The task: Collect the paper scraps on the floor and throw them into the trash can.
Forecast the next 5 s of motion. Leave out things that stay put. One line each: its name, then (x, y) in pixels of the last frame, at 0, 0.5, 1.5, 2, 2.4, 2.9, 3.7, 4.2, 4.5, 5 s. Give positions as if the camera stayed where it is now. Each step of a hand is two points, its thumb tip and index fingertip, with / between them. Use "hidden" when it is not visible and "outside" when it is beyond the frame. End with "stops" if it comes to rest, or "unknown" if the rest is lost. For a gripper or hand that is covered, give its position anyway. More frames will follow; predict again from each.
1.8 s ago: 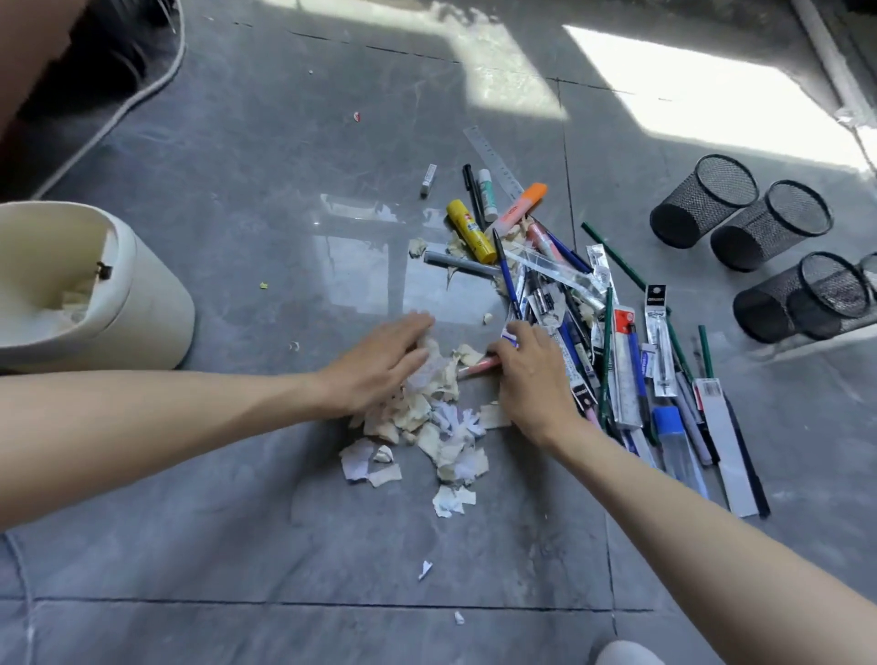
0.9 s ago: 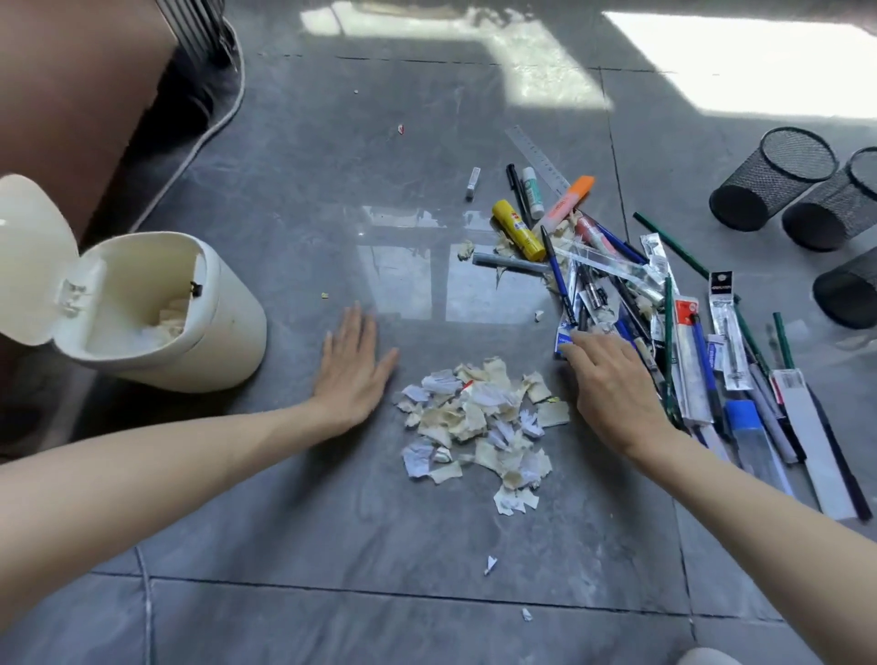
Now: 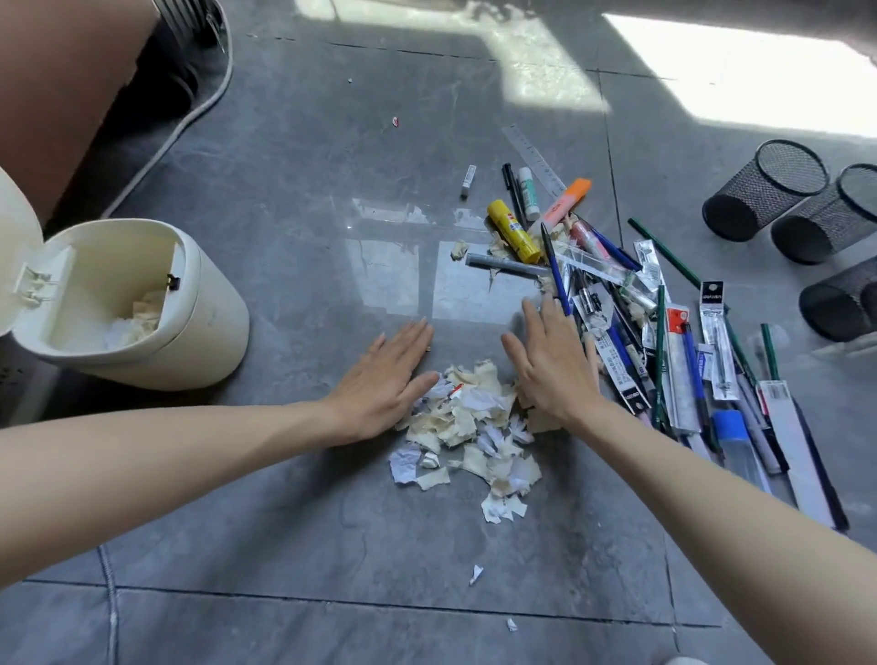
pile of torn paper scraps: (469, 432) (476, 453) (503, 464) (487, 483) (494, 489) (496, 481) (510, 469) (413, 342) (211, 273) hidden
left hand: (437, 374)/(432, 322) (467, 439)/(471, 382) (475, 507)/(484, 428) (465, 527)/(487, 438) (467, 438)/(452, 378) (488, 454)/(478, 408) (514, 428)/(521, 425) (414, 303)/(412, 300) (202, 220)/(203, 221) (92, 201)/(98, 191)
right hand: (506, 331)/(528, 299) (495, 435)/(498, 393) (464, 544)/(480, 453) (500, 473)/(505, 416) (492, 412)/(478, 385) (511, 465)/(511, 418) (515, 425)/(506, 420) (412, 309)/(407, 296) (202, 222)/(192, 209) (111, 196)/(78, 182)

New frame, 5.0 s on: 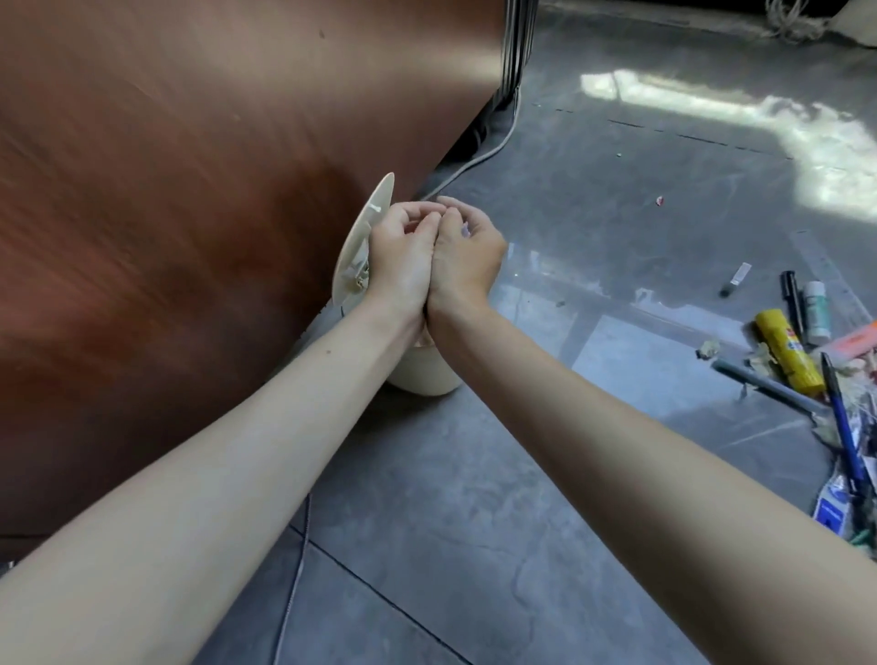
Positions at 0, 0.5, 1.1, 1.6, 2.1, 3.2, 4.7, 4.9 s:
peach-orange pen: outside outside outside outside hidden (853, 615) (598, 460) (598, 460)
black-tipped pen refill packet: outside outside outside outside hidden (827, 575) (716, 456) (716, 456)
left hand: (436, 223)/(447, 218) (424, 233)/(438, 244) (415, 263)/(432, 253) (659, 463)/(679, 440) (790, 644)/(787, 589) (813, 485)/(829, 476) (859, 539)/outside (820, 522)/(863, 500)
right hand: (449, 223)/(431, 206) (438, 210)/(427, 199) (477, 238)/(455, 221) (729, 419)/(702, 388) (845, 588)/(830, 536) outside outside outside

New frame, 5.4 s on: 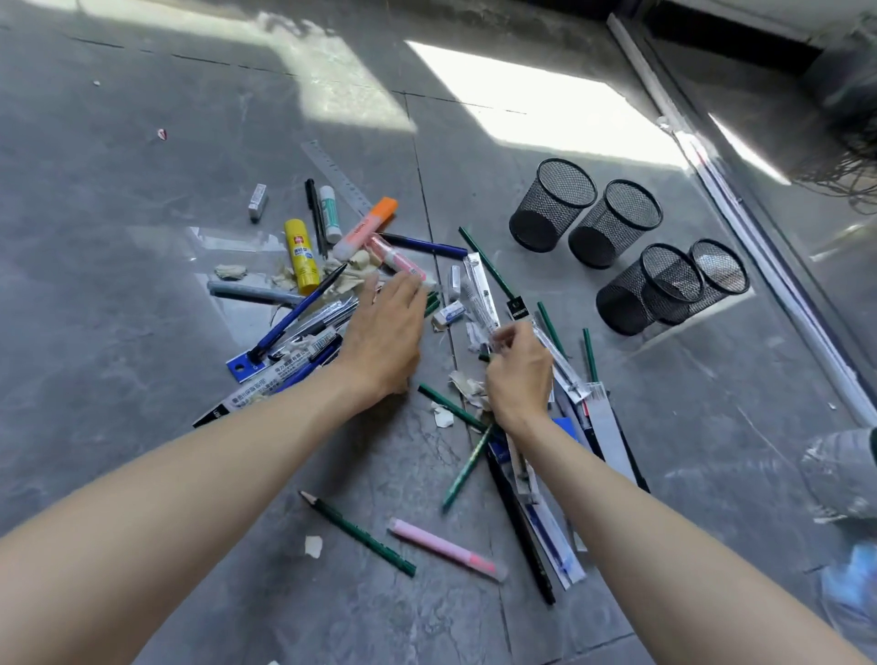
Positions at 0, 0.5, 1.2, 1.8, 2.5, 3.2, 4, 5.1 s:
loose paper scraps: (463, 395) hidden hidden hidden (421, 439) (415, 437) hidden hidden
pink pen: (447, 550) (447, 550) (447, 550) (447, 550) (447, 550) (447, 550) (447, 550) (501, 490)
green pencil: (467, 469) (444, 439) (455, 499) (455, 499) (455, 499) (455, 499) (422, 500) (534, 438)
blue pen refill packet: (545, 528) (545, 528) (545, 528) (545, 528) (545, 528) (545, 528) (577, 588) (578, 537)
clear glue bottle with blue cap: (560, 484) (560, 484) (560, 484) (560, 484) (608, 490) (611, 495) (615, 501) (620, 496)
left hand: (407, 318)/(426, 267) (493, 353)/(501, 319) (488, 415)/(500, 391) (502, 441)/(536, 438) (417, 397)/(431, 388) (448, 370)/(466, 351) (393, 413)/(415, 390) (394, 443)/(447, 423)
right hand: (507, 355)/(499, 339) (532, 361)/(522, 337) (533, 443)/(520, 363) (573, 441)/(568, 370) (512, 420)/(523, 408) (568, 458)/(546, 445) (493, 461)/(510, 446) (504, 495)/(517, 498)

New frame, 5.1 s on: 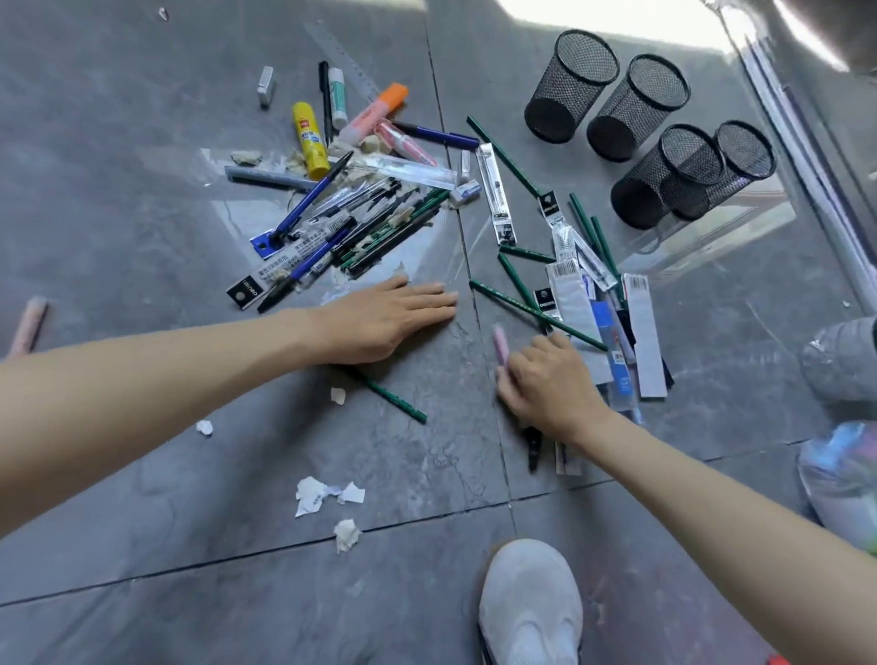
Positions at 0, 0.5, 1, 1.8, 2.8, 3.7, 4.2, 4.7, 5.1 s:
pink pen: (503, 350) (542, 360) stops
green pencil: (388, 395) (374, 370) (448, 380) hidden (525, 366) stops
black-tipped pen refill packet: (278, 266) (278, 266) (278, 266) (278, 266) (291, 204) (484, 295) (501, 295) (520, 295) (520, 295)
left hand: (408, 318)/(456, 301) (330, 336)/(367, 310) (381, 339)/(394, 293) (332, 295)/(330, 270) (251, 222)/(259, 226) (369, 272)/(402, 235) (360, 260)/(375, 231) (398, 241)/(402, 245) (443, 247)/(456, 233)
right hand: (508, 365)/(520, 369) (396, 387)/(420, 389) (464, 393)/(480, 398) (448, 328)/(458, 336) (352, 223)/(350, 216) (449, 240)/(460, 208) (425, 270)/(406, 236) (463, 265)/(457, 223) (503, 240)/(507, 203)

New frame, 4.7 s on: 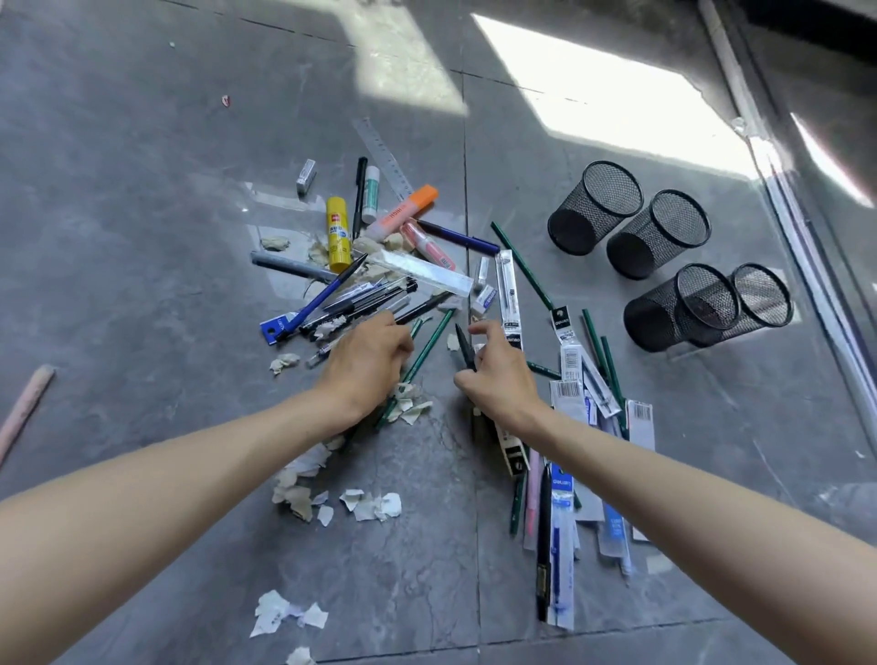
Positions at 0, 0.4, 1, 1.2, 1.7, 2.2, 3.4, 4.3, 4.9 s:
loose paper scraps: (322, 491) (322, 491) (322, 491) (322, 491) (370, 503) (375, 502) stops
green pencil: (418, 363) (418, 363) (418, 363) (418, 363) (418, 363) (418, 363) (436, 416) (477, 477) (494, 481)
green pencil: (395, 363) (395, 363) (395, 363) (395, 363) (395, 363) (395, 363) (409, 431) (456, 432) (464, 435)
left hand: (405, 346)/(408, 349) (448, 355)/(464, 341) (490, 343)/(493, 303) (488, 347)/(490, 316) (483, 428)/(495, 382) (475, 412)/(480, 364) (407, 352)/(413, 344) (457, 336)/(470, 304) (465, 356)/(455, 363)
right hand: (466, 376)/(467, 331) (510, 354)/(519, 316) (513, 358)/(513, 339) (517, 356)/(513, 321) (532, 401)/(502, 344) (530, 408)/(499, 347) (512, 414)/(483, 393) (514, 402)/(490, 393) (487, 359)/(501, 351)

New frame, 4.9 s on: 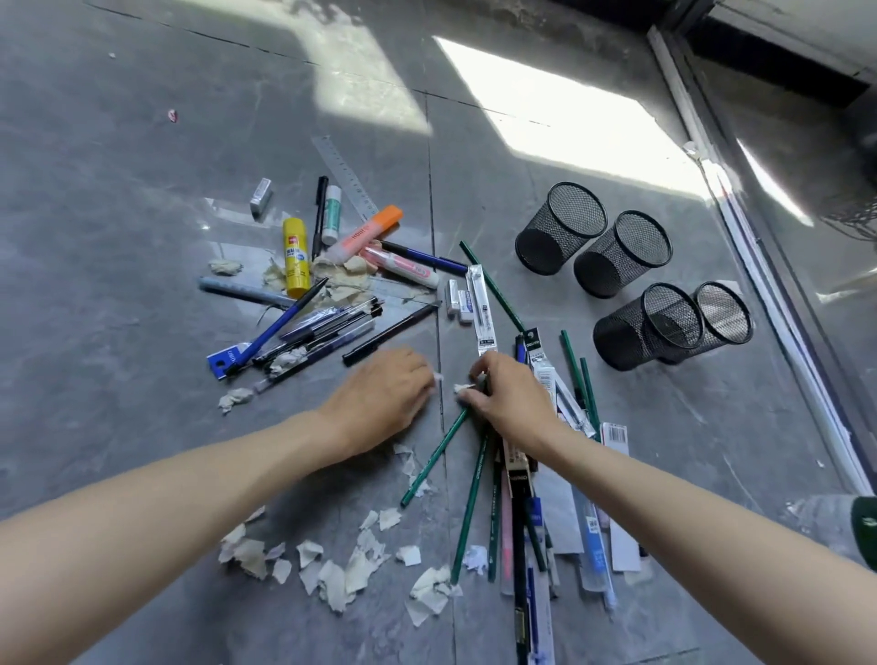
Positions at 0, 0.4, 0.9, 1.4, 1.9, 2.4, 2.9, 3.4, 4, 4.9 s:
loose paper scraps: (343, 565) (343, 565) (343, 565) (343, 565) (343, 565) (343, 565) (349, 607) (337, 643) (320, 589) (332, 627)
green pencil: (434, 458) (434, 458) (434, 458) (434, 458) (434, 458) (434, 458) (452, 495) (466, 488) (482, 413) (492, 410)
black pen: (391, 335) (391, 335) (391, 335) (402, 361) (415, 359) (432, 379) (473, 375) stops
left hand: (434, 385)/(424, 391) (400, 448)/(394, 444) (410, 323)/(411, 290) (386, 333)/(393, 334) (418, 325)/(438, 287) (361, 385)/(389, 361) (413, 505)/(431, 457) (437, 534)/(449, 472) (467, 605)/(480, 560) (414, 579)/(424, 524)
right hand: (458, 386)/(471, 376) (421, 415)/(425, 417) (428, 359)/(417, 336) (449, 363)/(432, 346) (450, 377)/(426, 362) (454, 382)/(448, 388) (447, 451)/(458, 440) (468, 453)/(471, 433) (489, 450)/(482, 454) (516, 471)/(497, 446)

